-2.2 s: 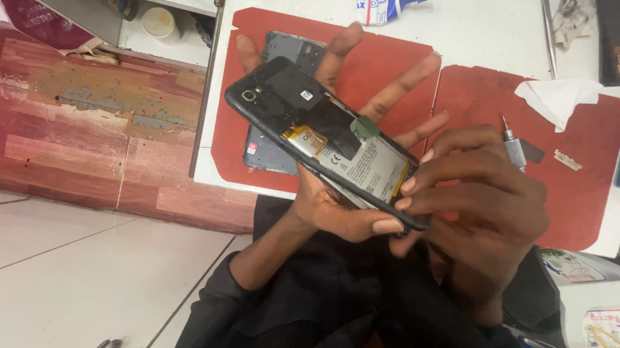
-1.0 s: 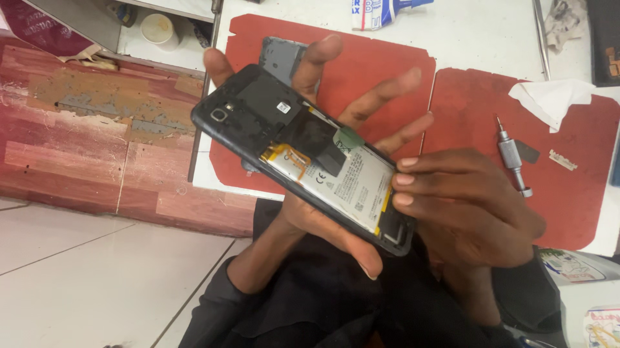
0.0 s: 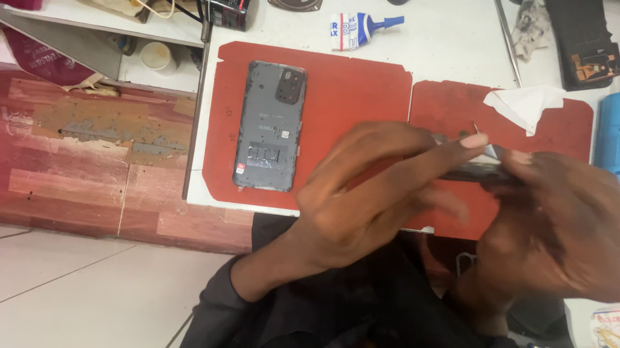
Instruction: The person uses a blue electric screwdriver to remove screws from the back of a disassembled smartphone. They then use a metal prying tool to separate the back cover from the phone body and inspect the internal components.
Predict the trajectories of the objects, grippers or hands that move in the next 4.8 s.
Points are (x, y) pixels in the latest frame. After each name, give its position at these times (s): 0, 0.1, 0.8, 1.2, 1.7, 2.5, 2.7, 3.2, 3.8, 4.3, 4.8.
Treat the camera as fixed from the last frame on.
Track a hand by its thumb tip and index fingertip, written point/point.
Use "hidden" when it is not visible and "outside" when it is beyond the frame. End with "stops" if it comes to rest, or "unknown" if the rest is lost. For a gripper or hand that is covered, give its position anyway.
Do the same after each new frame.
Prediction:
black smartphone with exposed battery: (463, 170) (454, 166) (443, 145) (437, 149) (396, 153) (395, 148) (400, 156) (450, 148) (443, 141) (392, 138) (374, 142)
left hand: (458, 208)/(455, 143) (460, 181)/(462, 129) (400, 141)/(414, 112) (370, 144)/(392, 124) (382, 147)/(397, 132) (365, 146)/(367, 144) (360, 148)/(360, 149) (372, 155)/(368, 148) (406, 139)/(411, 122) (381, 155)/(378, 130) (360, 147)/(350, 142)
right hand: (512, 163)/(521, 157) (502, 160)/(510, 156) (494, 154)/(496, 138) (482, 141)/(489, 123) (407, 152)/(417, 127) (421, 151)/(439, 129) (415, 160)/(435, 137) (486, 156)/(492, 136) (457, 156)/(496, 115) (406, 144)/(427, 121) (405, 151)/(417, 124)

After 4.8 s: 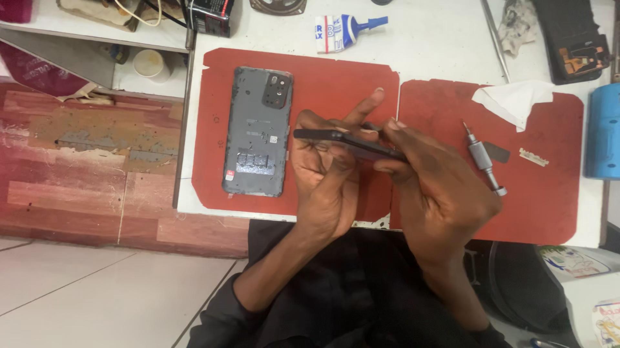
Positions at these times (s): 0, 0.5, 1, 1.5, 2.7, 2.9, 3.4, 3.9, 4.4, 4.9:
black smartphone with exposed battery: (356, 145) (358, 144) (361, 145) (354, 145) (366, 130) (372, 134) (389, 152) (410, 178) (415, 175) (421, 177)
left hand: (343, 151)/(335, 145) (324, 145)/(314, 124) (321, 143)/(308, 119) (306, 132)/(302, 112) (357, 157)/(286, 78) (369, 143)/(284, 66) (385, 168)/(366, 94) (415, 168)/(412, 102) (353, 153)/(375, 91) (358, 159)/(379, 93)
right hand: (388, 153)/(399, 126) (395, 160)/(412, 128) (404, 170)/(423, 135) (412, 175)/(428, 155) (421, 176)/(412, 166) (436, 168)/(409, 172) (401, 193)/(399, 117) (444, 181)/(408, 156) (473, 163)/(396, 147) (474, 158)/(396, 145)

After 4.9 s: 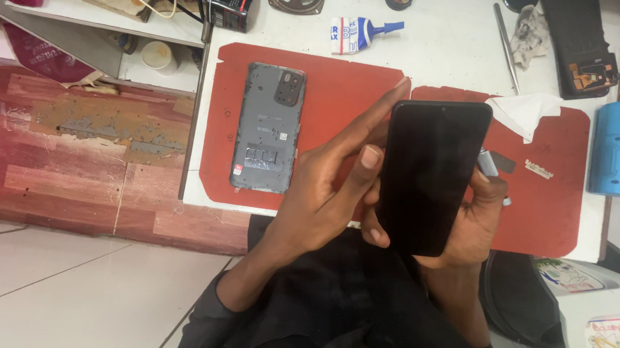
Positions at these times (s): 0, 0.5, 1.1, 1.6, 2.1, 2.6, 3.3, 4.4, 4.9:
black smartphone with exposed battery: (433, 177) (427, 179) (420, 180) (437, 171) (434, 167) (474, 168) (402, 155) (369, 136) (369, 136)
blue electric screwdriver: (605, 148) (605, 148) (605, 148) (605, 148) (605, 148) (605, 148) (605, 148) (605, 148) outside
left hand: (377, 154)/(396, 93) (375, 145)/(391, 99) (374, 139)/(388, 109) (385, 120)/(403, 98) (377, 125)/(407, 149) (363, 121)/(402, 119) (229, 156)/(230, 144) (303, 168)/(273, 120) (355, 141)/(343, 85)
right hand: (484, 161)/(408, 145) (488, 165)/(389, 151) (474, 165)/(370, 178) (490, 159)/(387, 148) (478, 164)/(400, 155) (506, 165)/(414, 137) (362, 155)/(446, 98) (558, 128)/(600, 122) (618, 174)/(609, 177)

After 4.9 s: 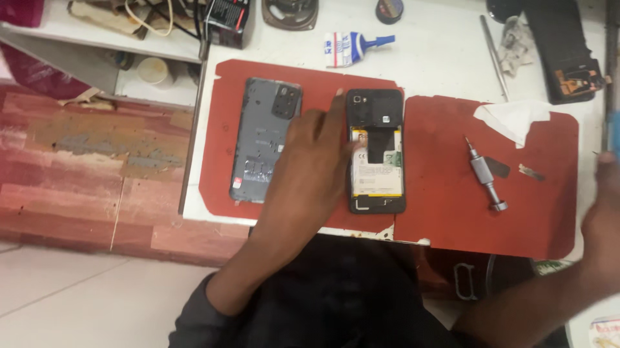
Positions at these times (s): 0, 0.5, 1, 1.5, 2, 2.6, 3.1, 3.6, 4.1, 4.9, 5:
black smartphone with exposed battery: (376, 151) (372, 156) (338, 157) (328, 157) (322, 158) (320, 161) (313, 164) (318, 163) (314, 165) stops
blue electric screwdriver: (613, 135) (425, 203) (429, 246) (390, 289) (381, 288) (375, 286) stops
left hand: (352, 151)/(338, 97) (353, 112)/(347, 84) (294, 108)/(343, 77) (290, 110)/(340, 79) (285, 114)/(336, 83) (286, 117)/(339, 97) (279, 126)/(339, 104) (278, 134)/(360, 140) (274, 135)/(349, 126) (279, 130)/(337, 114) (281, 132)/(346, 126)
right hand: (598, 169)/(589, 172) (450, 205)/(407, 179) (447, 243)/(406, 211) (385, 270)/(353, 253) (379, 267)/(348, 254) (372, 265)/(343, 249) (368, 269)/(343, 252) stops

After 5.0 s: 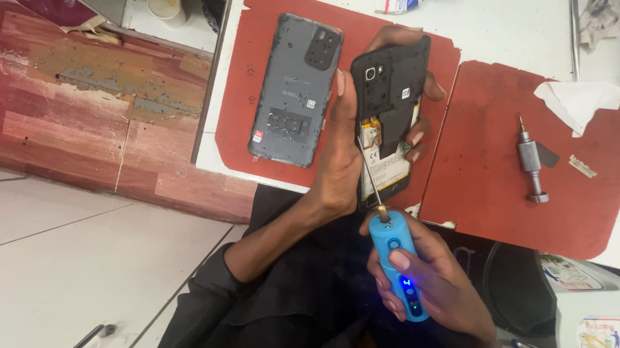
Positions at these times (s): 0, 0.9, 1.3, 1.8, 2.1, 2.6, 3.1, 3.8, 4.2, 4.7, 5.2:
black smartphone with exposed battery: (389, 124) (394, 129) (395, 129) (394, 131) (394, 131) (402, 138) (402, 141) (374, 187) stops
blue electric screwdriver: (398, 266) (399, 263) (406, 259) (402, 258) (401, 262) (406, 259) (433, 241) (474, 199) (465, 200) (467, 197) (473, 198)
left hand: (333, 81)/(408, 86) (343, 99)/(409, 115) (343, 96)/(414, 116) (341, 95)/(414, 81) (340, 99)/(414, 82) (351, 119)/(432, 84) (344, 119)/(438, 85) (420, 154)/(437, 133) (422, 150)/(434, 135) (419, 150)/(434, 137) (417, 148)/(431, 138)
right hand: (393, 249)/(366, 229) (397, 256)/(366, 226) (404, 249)/(373, 218) (398, 248)/(370, 219) (398, 253)/(370, 224) (405, 249)/(374, 218) (433, 231)/(406, 199) (449, 216)/(463, 170) (440, 212)/(453, 171) (441, 209)/(455, 168) (449, 213)/(461, 170)

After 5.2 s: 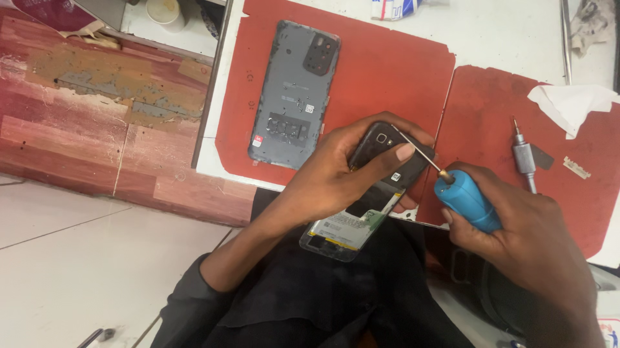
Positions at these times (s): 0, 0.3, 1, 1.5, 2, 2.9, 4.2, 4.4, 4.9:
black smartphone with exposed battery: (366, 191) (365, 192) (367, 190) (368, 190) (365, 187) (367, 184) (373, 182) stops
blue electric screwdriver: (468, 200) (473, 202) (499, 208) (489, 208) (476, 207) (498, 214) (427, 244) (426, 245) (431, 249)
left hand: (409, 151)/(424, 141) (411, 152)/(423, 139) (411, 153)/(421, 134) (412, 161)/(422, 131) (412, 161)/(422, 141) (411, 158)/(420, 130) (415, 173)/(423, 135) stops
right hand: (445, 216)/(457, 172) (444, 214)/(462, 175) (470, 222)/(483, 181) (458, 221)/(472, 174) (450, 221)/(459, 172) (470, 221)/(484, 178) (414, 238)/(405, 203) (413, 238)/(404, 202) (417, 243)/(412, 207)

